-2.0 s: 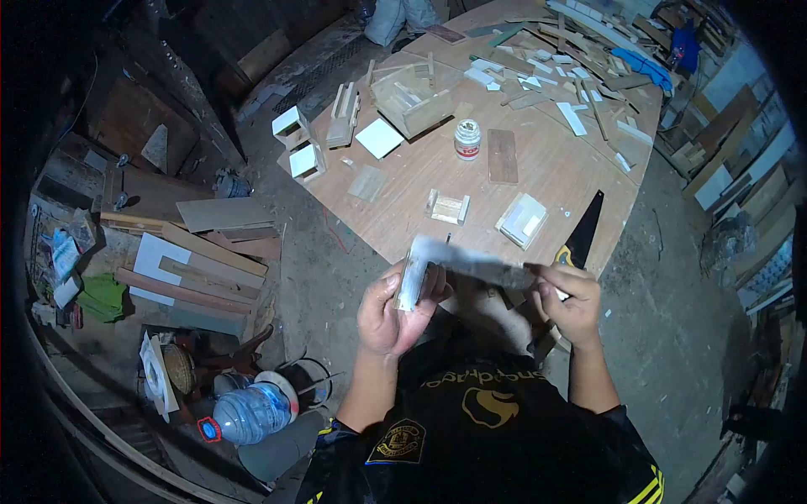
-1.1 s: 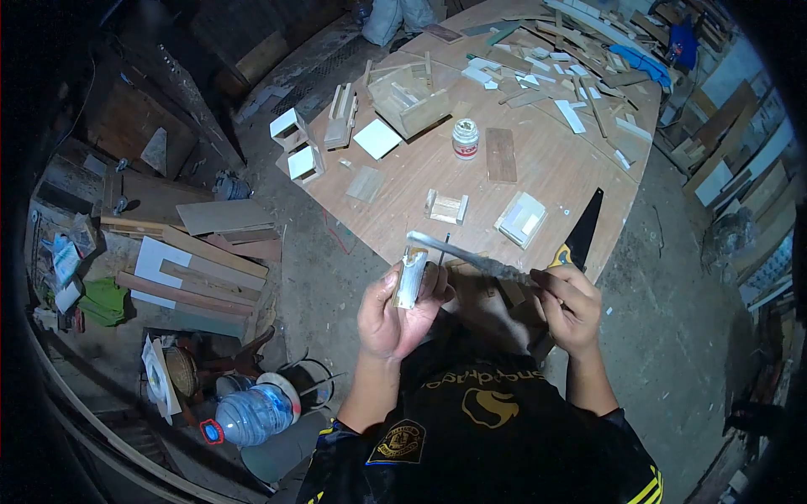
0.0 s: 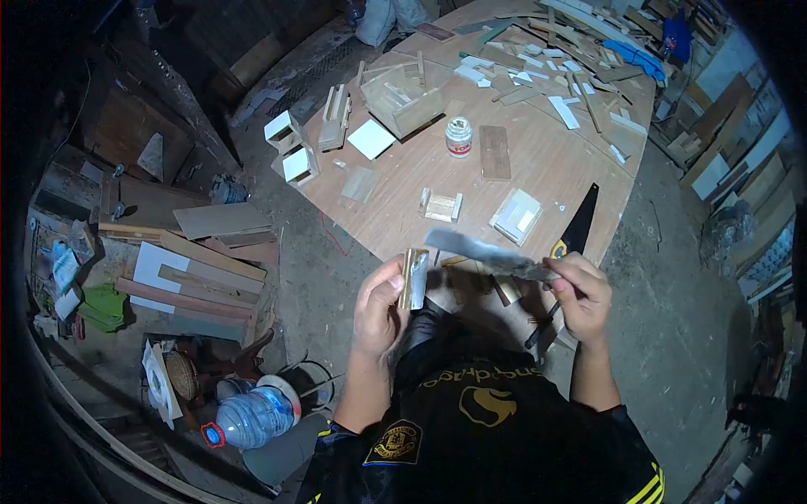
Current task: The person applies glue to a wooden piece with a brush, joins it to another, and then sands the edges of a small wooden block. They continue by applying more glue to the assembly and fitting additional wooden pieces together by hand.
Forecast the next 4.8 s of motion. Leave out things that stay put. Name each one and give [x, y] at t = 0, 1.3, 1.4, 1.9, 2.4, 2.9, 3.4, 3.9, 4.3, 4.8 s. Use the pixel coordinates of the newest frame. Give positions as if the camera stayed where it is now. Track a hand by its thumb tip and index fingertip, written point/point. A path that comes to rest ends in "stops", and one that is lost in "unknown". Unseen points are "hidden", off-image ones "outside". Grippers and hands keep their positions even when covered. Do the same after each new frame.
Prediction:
long flat glue spreader: [494, 257] [493, 265] [488, 268] [492, 265] [497, 262] [485, 271] [492, 255] [481, 271] [479, 263] [487, 171]
glue-coated wooden strip: [414, 278] [412, 274] [409, 276] [413, 274] [414, 274] [413, 278] [413, 271] [411, 264] [411, 264] [404, 250]
left hand: [394, 277]/[425, 272] [388, 272]/[424, 277] [385, 271]/[424, 275] [383, 273]/[426, 271] [388, 272]/[423, 275] [392, 270]/[427, 271] [383, 271]/[428, 260] [389, 259]/[424, 254] [385, 269]/[420, 254] [391, 249]/[410, 248]
right hand: [556, 277]/[549, 268] [547, 285]/[540, 278] [542, 288]/[535, 283] [545, 287]/[543, 281] [547, 283]/[544, 276] [541, 287]/[537, 280] [542, 283]/[537, 274] [530, 301]/[524, 289] [532, 289]/[527, 279] [526, 203]/[520, 186]

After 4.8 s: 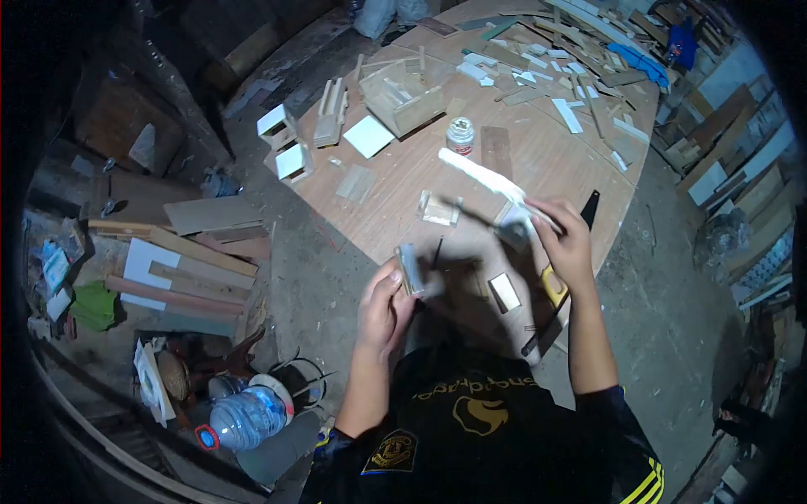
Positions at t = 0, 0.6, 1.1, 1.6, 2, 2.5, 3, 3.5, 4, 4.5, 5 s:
long flat glue spreader: [498, 185] [464, 116] [461, 115] [461, 115] [461, 115] hidden hidden hidden hidden hidden hidden
glue-coated wooden strip: [410, 270] [380, 240] [419, 238] [450, 264] [450, 279] [449, 283] [451, 287] [451, 287] hidden hidden hidden
flat wooden panel assembly with raised strips: hidden [459, 264] [459, 264] [463, 271] [467, 276] stops
left hand: [396, 269]/[415, 267] [375, 244]/[382, 253] [415, 240]/[422, 247] [454, 265]/[461, 265] [455, 286]/[458, 292] [446, 282]/[442, 272] [433, 279]/[423, 270] [446, 279]/[426, 263] [455, 277]/[429, 260] stops
right hand: [536, 220]/[531, 202] [474, 112]/[478, 109] [462, 156]/[462, 143] [463, 277]/[461, 261] [473, 273]/[472, 265] stops

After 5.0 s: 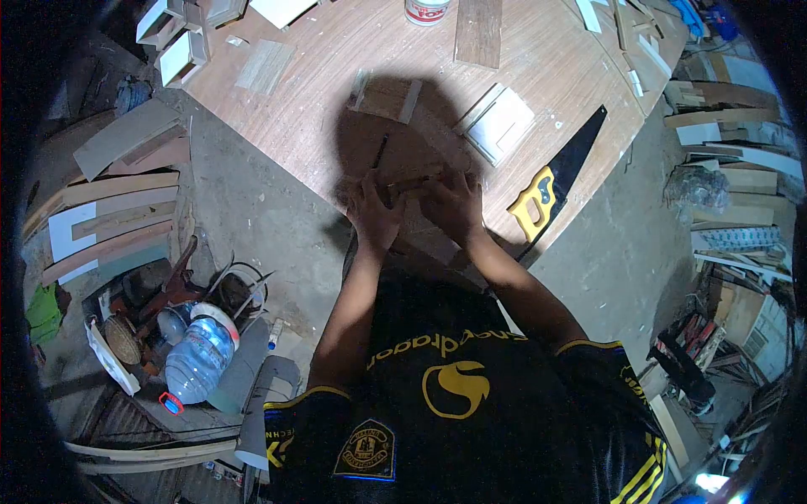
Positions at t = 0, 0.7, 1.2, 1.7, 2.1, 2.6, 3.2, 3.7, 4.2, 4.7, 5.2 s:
left hand: [404, 194]/[369, 170] [398, 191]/[369, 169] [374, 193]/[353, 179] [404, 193]/[369, 171] [408, 195]/[371, 171] [405, 195]/[367, 172] [404, 196]/[366, 174] [402, 196]/[368, 175] [392, 190]/[375, 183] [405, 194]/[370, 174] [403, 196]/[372, 175]
right hand: [427, 196]/[427, 182] [428, 197]/[429, 182] [455, 189]/[460, 174] [432, 185]/[445, 170] [429, 185]/[445, 164] [426, 186]/[446, 165] [431, 179]/[444, 167] [431, 181]/[443, 164] [432, 179]/[444, 167] [428, 182]/[445, 160] [431, 181]/[447, 160]

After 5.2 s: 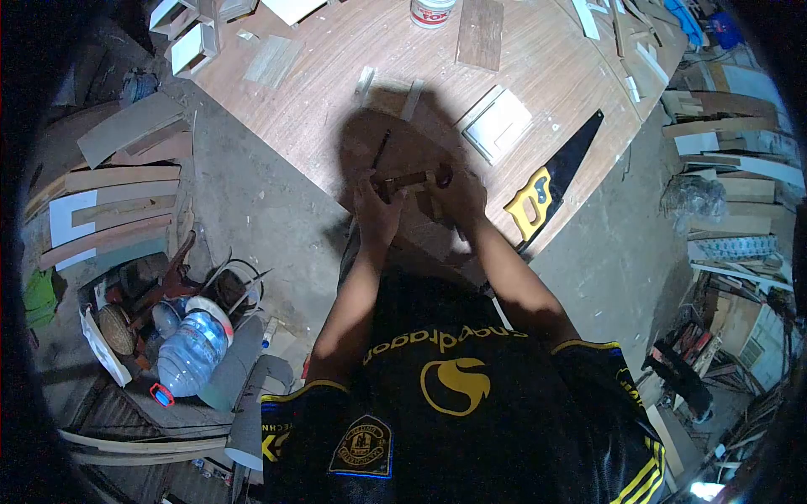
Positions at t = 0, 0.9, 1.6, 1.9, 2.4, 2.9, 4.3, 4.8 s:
small white-topped sanding block: hidden hidden [466, 209] [464, 206] [479, 200] [485, 209] stops
left hand: [402, 190]/[373, 169] [397, 182]/[368, 168] [359, 232]/[361, 233] [339, 242]/[347, 251] [317, 235]/[321, 236] [391, 201]/[387, 184] [400, 194]/[396, 182] [398, 193]/[395, 181]
right hand: [430, 176]/[446, 158] [432, 176]/[446, 159] [470, 230]/[487, 207] [460, 231]/[484, 206] [451, 216]/[453, 201] [425, 197]/[427, 181] stops

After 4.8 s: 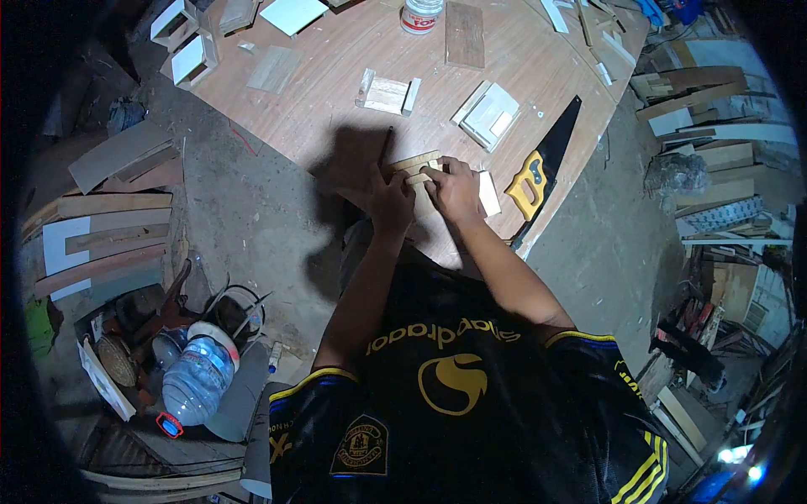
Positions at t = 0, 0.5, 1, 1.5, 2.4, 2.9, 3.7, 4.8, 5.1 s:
left hand: [406, 184]/[402, 173] [407, 187]/[403, 174] [403, 187]/[402, 170] [412, 187]/[407, 174] [409, 183]/[408, 174] [410, 182]/[407, 172] [411, 183]/[409, 171] [390, 198]/[382, 182] [402, 188]/[398, 176]
right hand: [429, 184]/[427, 170] [428, 185]/[426, 171] [436, 180]/[434, 161] [428, 183]/[428, 169] [428, 182]/[428, 169] [429, 182]/[428, 169] [429, 182]/[428, 171] [441, 184]/[442, 160] [440, 185]/[440, 163]

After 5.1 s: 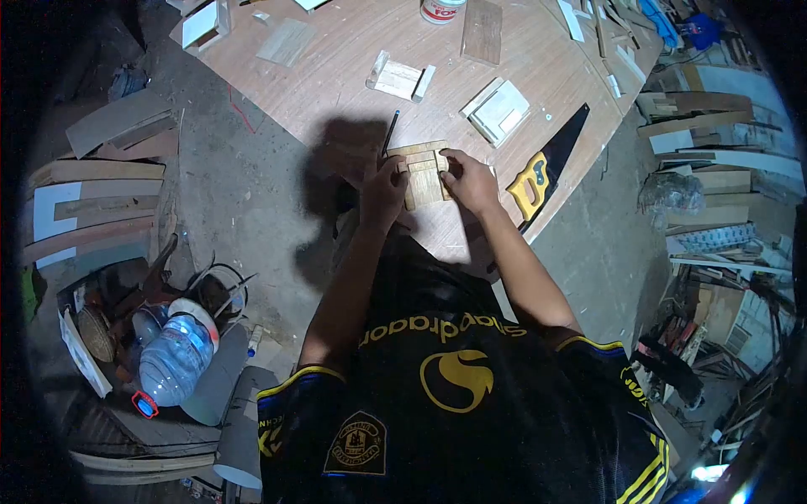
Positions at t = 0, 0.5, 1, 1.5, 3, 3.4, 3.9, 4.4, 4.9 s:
short thin wooden slat: hidden hidden [536, 264] [536, 264] [530, 260] [448, 187] [425, 169] stops
left hand: [406, 173]/[402, 161] [378, 197]/[372, 195] [415, 205]/[425, 208] [424, 238]/[444, 275] [346, 139]/[362, 142] [357, 136]/[364, 141] [412, 175]/[415, 158] [413, 174]/[412, 163] [408, 175]/[407, 164]
right hand: [444, 175]/[447, 153] [467, 192]/[459, 196] [453, 254]/[440, 231] [423, 381]/[400, 331] [502, 240]/[500, 236] [467, 188]/[459, 187] [437, 173]/[438, 174] [435, 171]/[449, 166] [440, 174]/[443, 167]

